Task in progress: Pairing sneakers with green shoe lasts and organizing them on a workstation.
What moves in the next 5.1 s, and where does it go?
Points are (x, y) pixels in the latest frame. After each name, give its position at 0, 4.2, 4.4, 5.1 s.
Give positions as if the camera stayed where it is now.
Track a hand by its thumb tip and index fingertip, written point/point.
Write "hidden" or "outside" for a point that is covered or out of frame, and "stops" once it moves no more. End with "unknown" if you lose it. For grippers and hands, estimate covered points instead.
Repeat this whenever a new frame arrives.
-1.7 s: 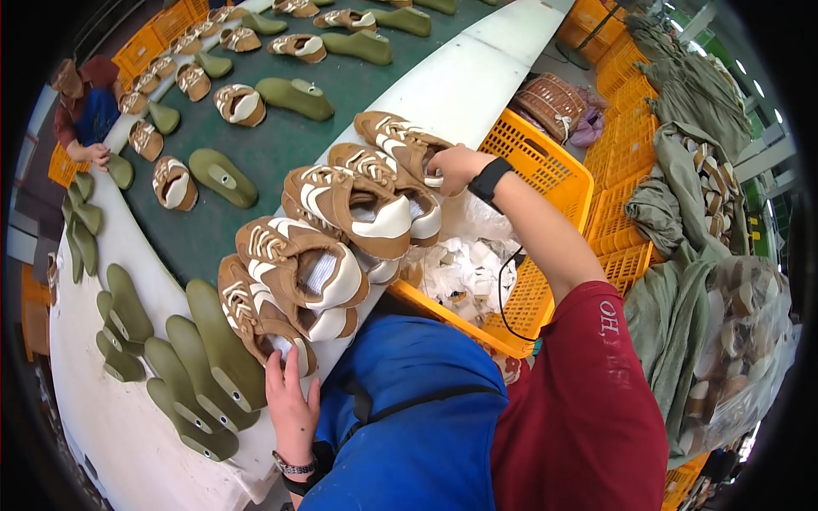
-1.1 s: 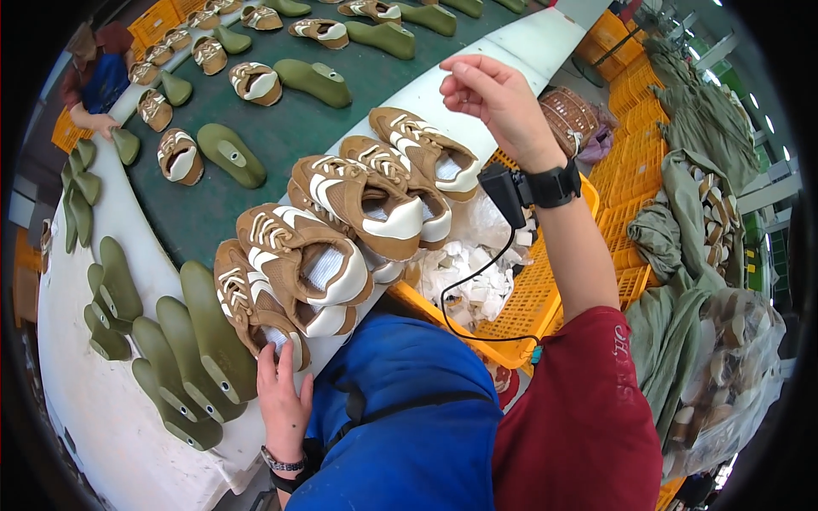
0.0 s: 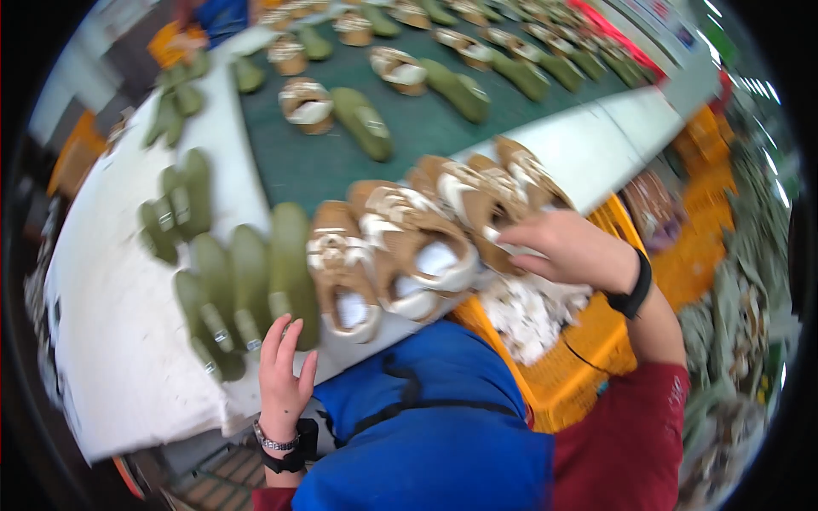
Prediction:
left hand: (309, 356)/(296, 323) (585, 395)/(569, 383) (579, 404)/(559, 387) (312, 361)/(293, 319)

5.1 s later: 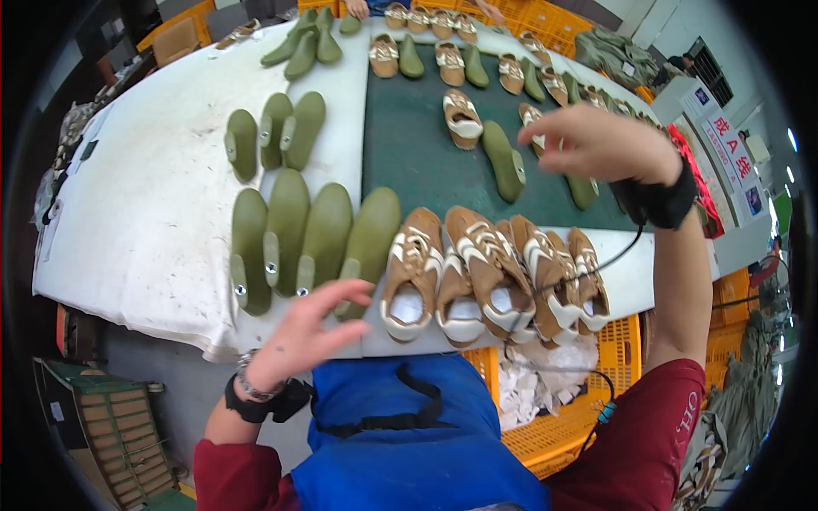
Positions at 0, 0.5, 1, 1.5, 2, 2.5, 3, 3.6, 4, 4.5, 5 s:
green shoe last: (303, 129) (303, 129) (303, 118) (350, 97) (429, 135) (455, 154) stops
brown and white sneaker: (488, 266) (488, 266) (488, 266) (488, 266) (488, 266) (488, 266) (488, 266) (487, 270) (412, 90) (407, 117) (423, 117)
left hand: (361, 333)/(362, 289) (256, 299)/(236, 274) (266, 292)/(253, 270) (263, 284)/(251, 264) (263, 287)/(250, 266) (262, 282)/(252, 260) (285, 266)/(277, 233) (486, 338)/(484, 311) (404, 122)/(385, 104) (408, 153)/(403, 134) (362, 115)/(358, 95)
right hand: (548, 150)/(531, 132) (294, 155)/(303, 156) (281, 155)/(289, 142) (362, 91)/(365, 90) (429, 160)/(425, 154) (454, 133)/(451, 122) (718, 363)/(726, 328) (502, 333)/(505, 306) (553, 331)/(567, 299) (548, 342)/(560, 311) (549, 330)/(559, 301)

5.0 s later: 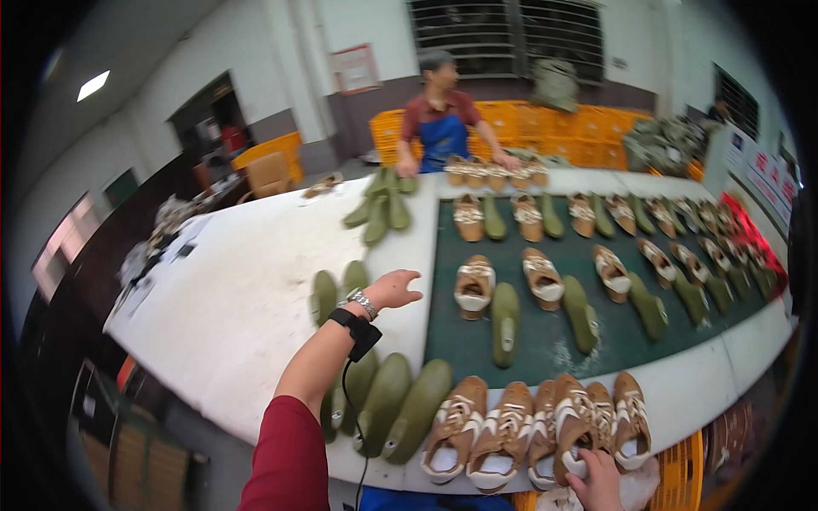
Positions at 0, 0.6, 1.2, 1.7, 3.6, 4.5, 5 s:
green shoe last: (382, 404) (382, 404) (382, 404) (384, 396) (370, 335) (481, 284) (478, 290)
left hand: (419, 299)/(417, 277) (358, 424)/(347, 397) (362, 422)/(353, 399) (393, 428)/(386, 410) (345, 340)/(359, 319) (466, 293)/(465, 276) (477, 309)/(478, 293)
right hand: (572, 476)/(584, 451) (478, 478)/(477, 457) (464, 475)/(465, 456) (459, 475)/(460, 456) (455, 475)/(452, 458) (452, 479)/(444, 461) (453, 484)/(445, 467)

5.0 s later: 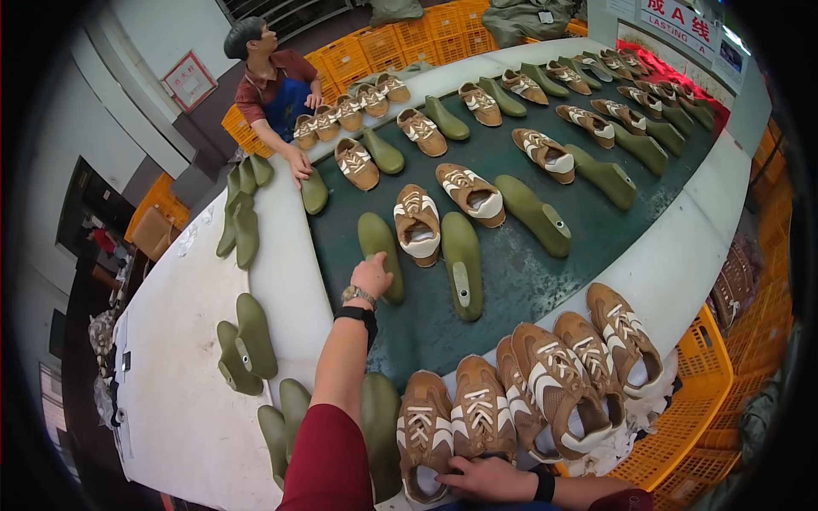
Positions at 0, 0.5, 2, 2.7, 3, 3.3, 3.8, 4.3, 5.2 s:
green shoe last: (380, 255) (363, 314) (368, 332) stops
brown and white sneaker: (560, 387) (560, 387) (560, 387) (563, 388) (563, 380) (565, 379) (566, 380) (555, 342) (342, 261)
left hand: (390, 276)/(383, 256) (378, 337)/(369, 310) (313, 469)/(290, 446) (287, 474)/(269, 452) (229, 439)/(214, 412) (313, 410)/(306, 378) (284, 352)/(269, 331) (408, 487)/(417, 455) (443, 493)/(430, 474)
right hand: (459, 489)/(440, 478) outside/(490, 495) (423, 235)/(427, 226) (589, 445)/(590, 415) (586, 438)/(588, 413) (588, 436)/(592, 410) (583, 442)/(592, 421) (599, 457)/(616, 439) (346, 293)/(336, 280)

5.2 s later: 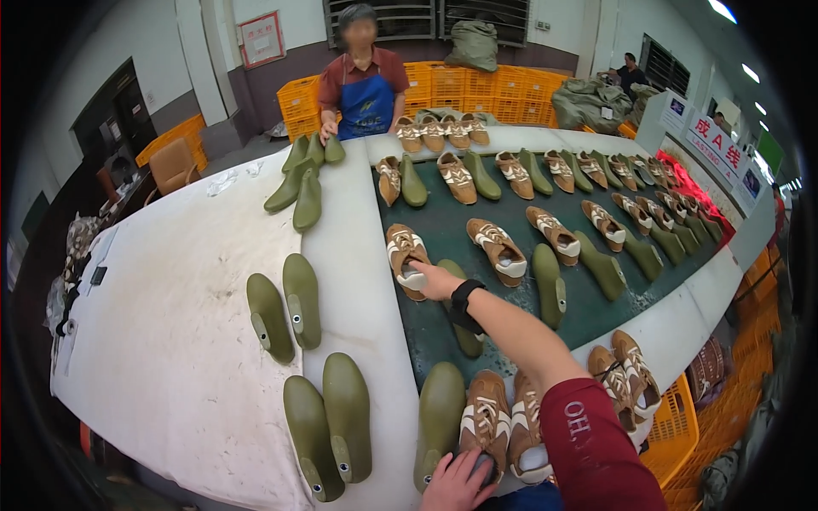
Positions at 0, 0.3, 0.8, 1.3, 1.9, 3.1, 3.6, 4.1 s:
brown and white sneaker: (408, 259) (447, 264) stops
left hand: (493, 485)/(489, 463) (491, 475)/(485, 455) (450, 455)/(444, 433) (440, 449)/(437, 428) (437, 454)/(436, 434) stops
right hand: (421, 286)/(410, 271) (532, 286)/(512, 271) (675, 441)/(676, 422) (578, 423)/(574, 410) (561, 431)/(560, 410) (566, 416)/(559, 404) (582, 404)/(576, 390) (550, 452)/(541, 433)

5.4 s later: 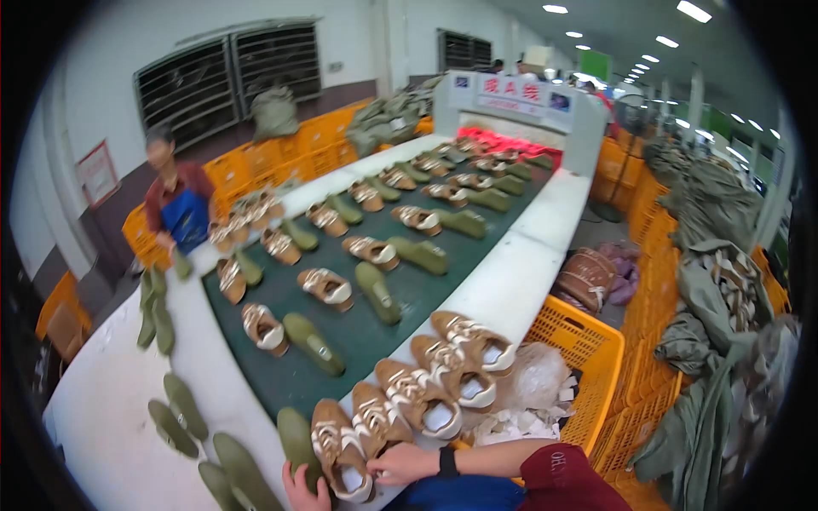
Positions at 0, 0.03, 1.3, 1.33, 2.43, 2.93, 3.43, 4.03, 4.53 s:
green shoe last: (185, 405) (185, 405) (185, 405) (185, 405) (185, 405) (185, 405) (185, 405) (185, 405) (201, 389)
left hand: (323, 481)/(305, 466) (322, 481)/(304, 466) (325, 485)/(305, 471) (326, 487)/(306, 473) outside outside stops
right hand: (380, 480)/(377, 470) (379, 479)/(376, 470) (380, 485)/(375, 475) (380, 486)/(374, 476) (398, 466)/(386, 451) (422, 471)/(413, 459) (428, 459)/(417, 455) (184, 400)/(185, 393) (206, 391)/(196, 380)

